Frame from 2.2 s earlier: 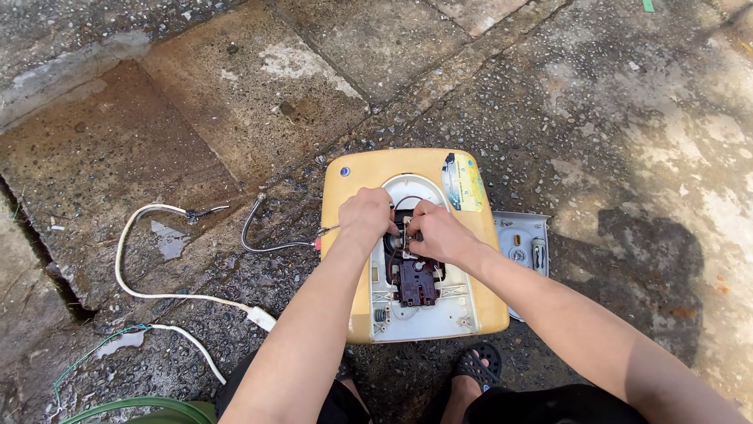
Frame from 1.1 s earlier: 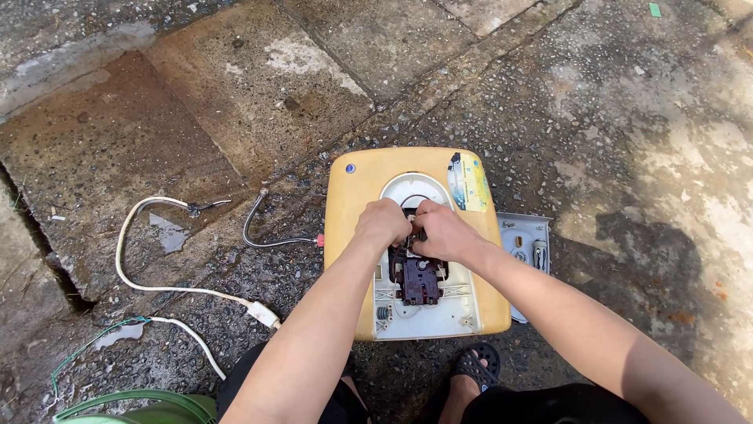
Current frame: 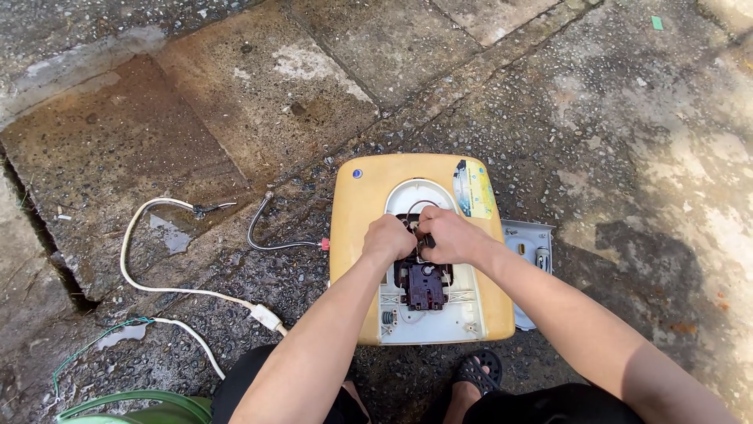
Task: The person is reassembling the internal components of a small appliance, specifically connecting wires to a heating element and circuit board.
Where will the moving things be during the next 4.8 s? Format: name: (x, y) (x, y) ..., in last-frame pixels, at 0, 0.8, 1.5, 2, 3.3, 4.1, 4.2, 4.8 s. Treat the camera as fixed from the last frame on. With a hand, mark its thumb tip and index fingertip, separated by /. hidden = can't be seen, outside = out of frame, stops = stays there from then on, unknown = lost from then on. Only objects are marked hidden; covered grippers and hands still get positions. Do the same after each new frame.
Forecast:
right hand: (423, 250)/(426, 240) (420, 247)/(428, 238) (421, 250)/(428, 238) (438, 253)/(424, 236) (417, 249)/(423, 237) (421, 248)/(419, 225) (420, 248)/(419, 225) (426, 252)/(432, 255)

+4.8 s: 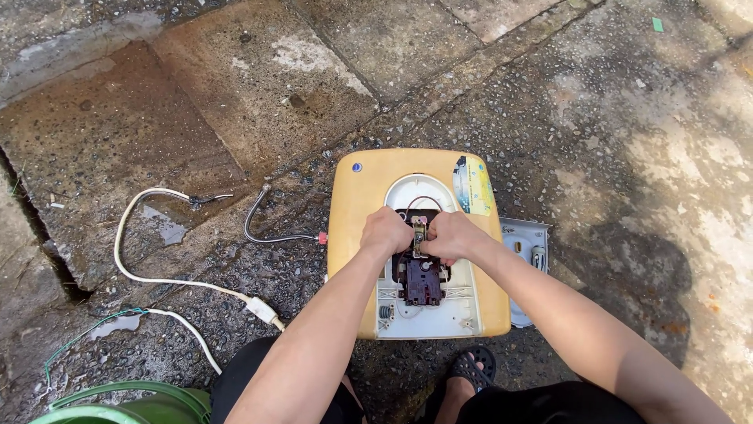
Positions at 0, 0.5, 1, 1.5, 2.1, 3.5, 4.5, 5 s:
metal socket wrench: hidden hidden hidden hidden (430, 180) (436, 200) (434, 203) (430, 204)
left hand: (406, 234)/(393, 226) (405, 240)/(395, 228) (406, 244)/(394, 231) (407, 236)/(391, 227) (437, 182)/(425, 202) (428, 219)/(437, 201) (429, 222)/(432, 218) (432, 210)/(434, 206)
right hand: (424, 249)/(431, 253) (427, 249)/(428, 254) (425, 249)/(429, 253) (426, 249)/(428, 254) (427, 249)/(431, 241) (429, 229)/(428, 230) (422, 237)/(431, 235) (421, 234)/(428, 234)

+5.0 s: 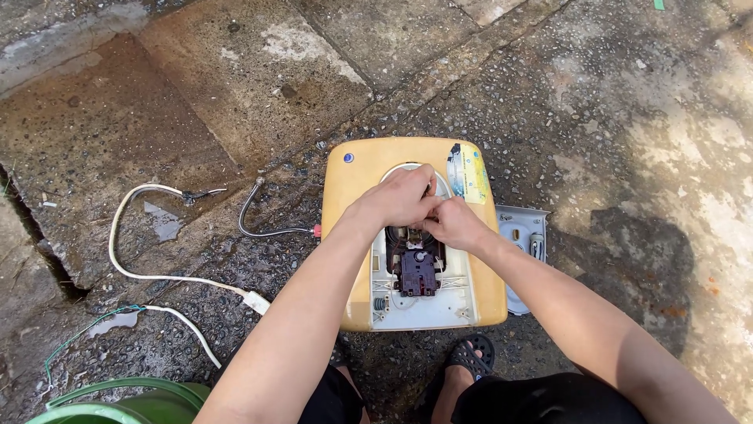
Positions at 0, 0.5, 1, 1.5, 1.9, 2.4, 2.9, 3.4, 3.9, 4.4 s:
metal socket wrench: (425, 193) (431, 194) (437, 195) (429, 193) (425, 194) (430, 196) (433, 195) (436, 195) (400, 204) (361, 247)
left hand: (426, 200)/(428, 195) (427, 197)/(434, 194) (411, 212)/(433, 196) (417, 203)/(426, 192) (418, 201)/(420, 192) (421, 215)/(429, 198) (417, 208)/(432, 196) (408, 218)/(434, 195) (405, 169)/(410, 157) (385, 214)/(382, 226)
right hand: (417, 224)/(424, 224) (422, 225)/(429, 221) (413, 223)/(427, 222) (416, 221)/(412, 215) (415, 220)/(412, 220) (419, 223)/(422, 223) (421, 224)/(425, 224) (420, 224)/(432, 223) (423, 228)/(441, 220) (418, 232)/(434, 232)

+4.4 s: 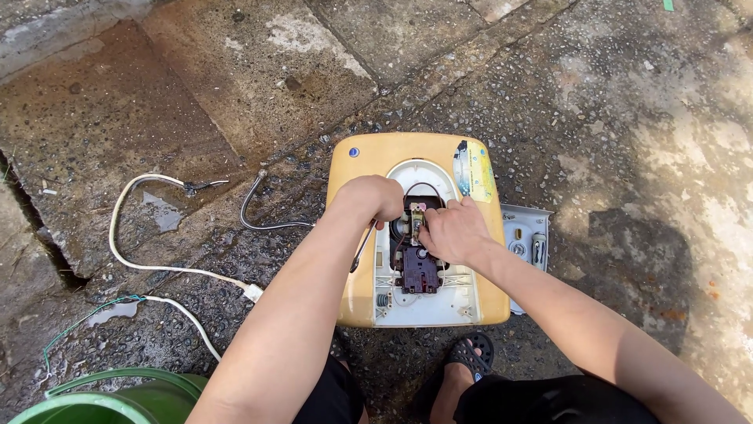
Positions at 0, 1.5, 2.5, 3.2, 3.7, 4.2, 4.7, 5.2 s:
metal socket wrench: (364, 243) (332, 217) (325, 212) (378, 181) (375, 180) (377, 180) (377, 181) (403, 158)
left hand: (389, 210)/(386, 222) (411, 211)/(387, 193) (405, 210)/(392, 214) (399, 192)/(387, 203) (400, 192)/(387, 204) (401, 193)/(387, 204) (401, 192)/(387, 204) (416, 153)/(406, 185)
right hand: (422, 230)/(438, 230) (435, 215)/(441, 211) (429, 227)/(445, 218) (421, 225)/(426, 203) (426, 235)/(405, 221) (424, 216)/(406, 218) (428, 213)/(409, 214) (433, 221)/(441, 212)

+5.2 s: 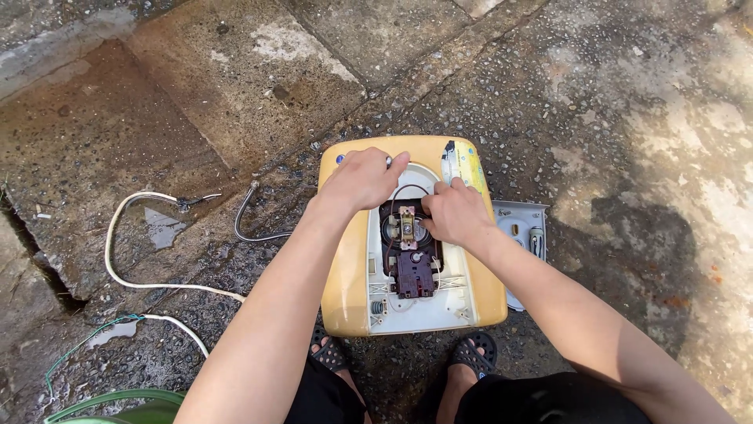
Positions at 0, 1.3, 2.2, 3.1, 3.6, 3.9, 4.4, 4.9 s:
metal socket wrench: (388, 161) (424, 191) (420, 193) (419, 193) (411, 195) (383, 159) (325, 225) (326, 222)
left hand: (400, 156)/(393, 189) (419, 201)/(422, 197) (412, 208)/(417, 200) (414, 211)/(417, 204) (414, 208)/(410, 198) (388, 174)/(387, 168) (375, 204)/(376, 197) (375, 208)/(378, 200)
right hand: (425, 222)/(432, 213) (423, 220)/(434, 212) (419, 215)/(439, 209) (427, 224)/(433, 219) (425, 221)/(426, 216) (418, 228)/(420, 216) (410, 230)/(411, 228) (410, 228)/(415, 227)

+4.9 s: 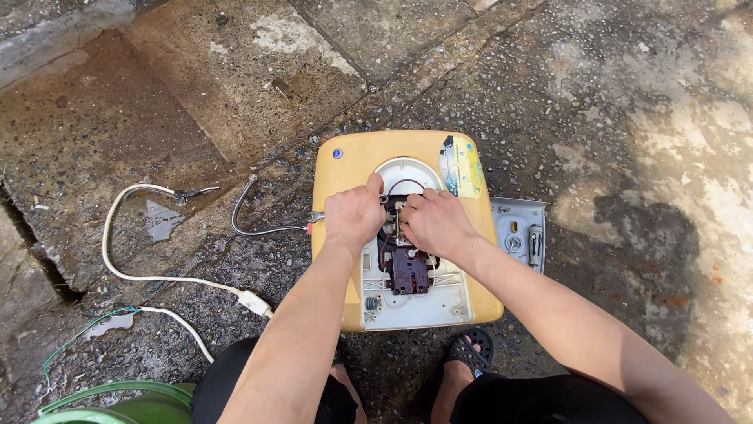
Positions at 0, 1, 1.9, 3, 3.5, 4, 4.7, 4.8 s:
metal socket wrench: (320, 217) hidden (393, 144) (415, 188) (419, 185) (416, 183) stops
left hand: (370, 203)/(374, 196) (384, 181)/(375, 169) (381, 176)/(398, 151) (420, 202)/(405, 186) (422, 210)/(416, 198) (417, 206)/(407, 185) (412, 208)/(409, 201) (413, 207)/(404, 195)
right hand: (405, 225)/(411, 223) (409, 231)/(404, 209) (402, 229)/(414, 225) (408, 222)/(407, 210) (409, 219)/(421, 215) (410, 221)/(414, 216) stops

